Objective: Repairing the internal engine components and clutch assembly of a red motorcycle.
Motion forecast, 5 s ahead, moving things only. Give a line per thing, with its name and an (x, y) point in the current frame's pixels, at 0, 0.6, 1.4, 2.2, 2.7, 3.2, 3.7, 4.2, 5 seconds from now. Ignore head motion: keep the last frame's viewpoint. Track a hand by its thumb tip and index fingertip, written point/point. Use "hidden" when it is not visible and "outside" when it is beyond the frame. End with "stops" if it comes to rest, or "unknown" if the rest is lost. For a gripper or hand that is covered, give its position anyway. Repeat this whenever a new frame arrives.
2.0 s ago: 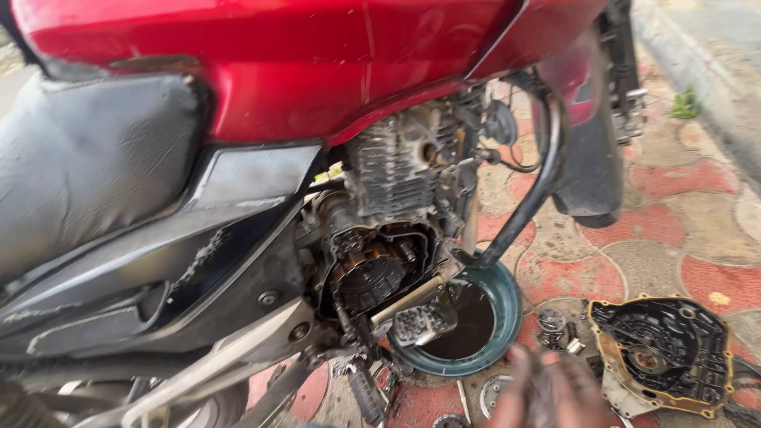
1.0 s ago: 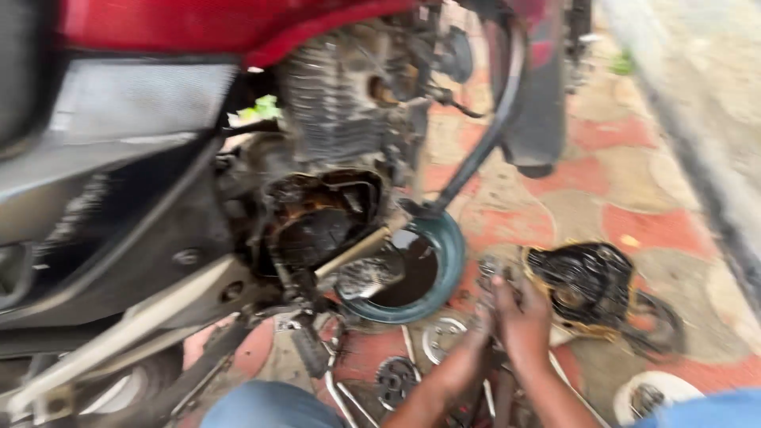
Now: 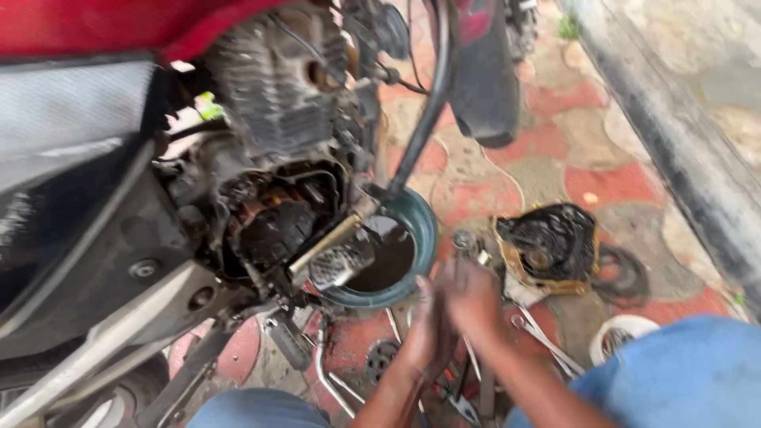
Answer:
greasy grey rag: (445, 303) (463, 244) (440, 290) (442, 282) (441, 293) (437, 289) (445, 282) (466, 254) (388, 294)
left hand: (412, 283)/(456, 268) (408, 284)/(436, 258) (401, 279)/(419, 250) (422, 286)/(404, 242) (422, 284)/(402, 243) (407, 278)/(397, 239) (405, 277)/(390, 227) (365, 268)/(380, 225) (377, 277)/(415, 280)
right hand: (442, 271)/(449, 279) (450, 253)/(455, 262) (432, 282)/(427, 282) (451, 266)/(448, 265) (439, 288)/(438, 293) (432, 279)/(428, 283) (440, 274)/(436, 285) (470, 245)/(464, 250) (375, 288)/(391, 302)

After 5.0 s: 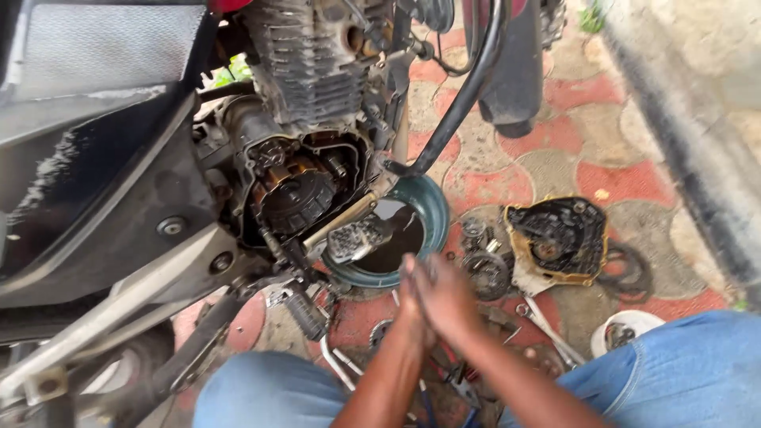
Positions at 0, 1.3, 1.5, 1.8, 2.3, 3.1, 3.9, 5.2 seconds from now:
greasy grey rag: (423, 276) (429, 297) (455, 241) (421, 323) (465, 254) (469, 359) (470, 291) (410, 251)
left hand: (407, 258)/(445, 265) (382, 254)/(433, 239) (413, 253)/(472, 240) (387, 250)/(439, 244) (424, 256)/(470, 248) (497, 340)/(441, 225) (461, 257)/(465, 250) (417, 244)/(423, 229)
right hand: (412, 268)/(424, 284) (421, 284)/(435, 270) (441, 232)/(457, 232) (411, 314)/(424, 318) (455, 250)/(465, 251) (470, 298)/(459, 318) (478, 330)/(474, 285) (513, 280)/(526, 264)

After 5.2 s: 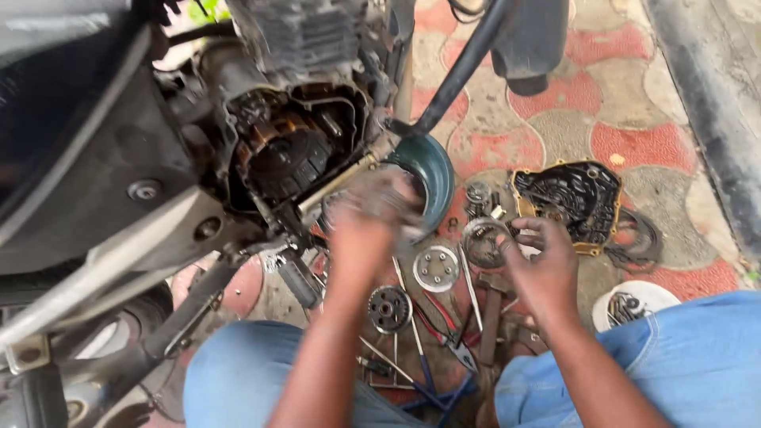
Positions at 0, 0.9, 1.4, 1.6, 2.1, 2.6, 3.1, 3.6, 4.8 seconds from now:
greasy grey rag: (390, 204) (289, 198) (293, 195) (294, 198) (297, 200) (306, 195) (290, 209) (301, 225) (289, 214)
small metal washer: hidden hidden hidden hidden hidden (470, 185) (448, 173) (288, 163) hidden
left hand: (398, 197)/(404, 182) (255, 149)/(278, 151) (265, 152)/(284, 151) (264, 154)/(282, 153) (269, 157)/(289, 154) (277, 153)/(296, 151) (238, 174)/(266, 182) (248, 191)/(280, 182) (244, 177)/(272, 184)
right hand: (499, 238)/(514, 222) (456, 223)/(453, 207) (449, 228)/(447, 211) (450, 227)/(450, 214) (455, 233)/(459, 228) (469, 192)/(468, 188) (452, 171)/(450, 163) (291, 168)/(285, 154) (294, 159)/(298, 147)

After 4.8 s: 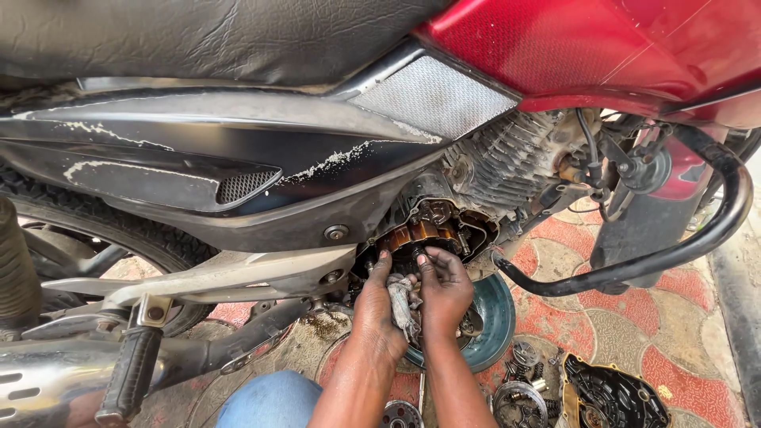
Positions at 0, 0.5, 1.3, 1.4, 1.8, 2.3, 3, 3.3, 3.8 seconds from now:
right hand: (421, 258)/(428, 250) (422, 257)/(424, 246) (416, 257)/(428, 249) (416, 255)/(426, 253) (432, 245)/(418, 269) (423, 247)/(415, 264) (420, 247)/(422, 260) (416, 257)/(431, 253) (414, 262)/(420, 250)

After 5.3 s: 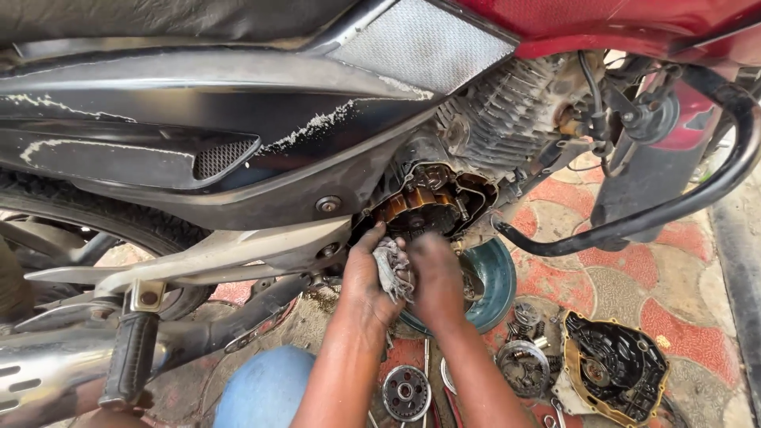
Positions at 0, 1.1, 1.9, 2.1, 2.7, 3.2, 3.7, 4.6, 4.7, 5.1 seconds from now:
greasy grey rag: (392, 270) (385, 268) (384, 267) (384, 265) (384, 264) (388, 267) (524, 371) (439, 280) (415, 252) (409, 245)
left hand: (379, 222)/(391, 237) (376, 222)/(383, 236) (374, 222)/(381, 233) (373, 222)/(381, 233) (378, 220)/(390, 237) (378, 221)/(391, 234) (513, 327)/(519, 317) (444, 252)/(449, 255) (416, 217)/(419, 226) (400, 209)/(407, 214)
right hand: (413, 260)/(416, 236) (410, 258)/(418, 230) (407, 256)/(418, 212) (411, 254)/(417, 212) (415, 225)/(427, 222) (411, 234)/(427, 229) (567, 357)/(525, 338) outside/(493, 407) (504, 425)/(483, 408) (495, 412)/(477, 398)

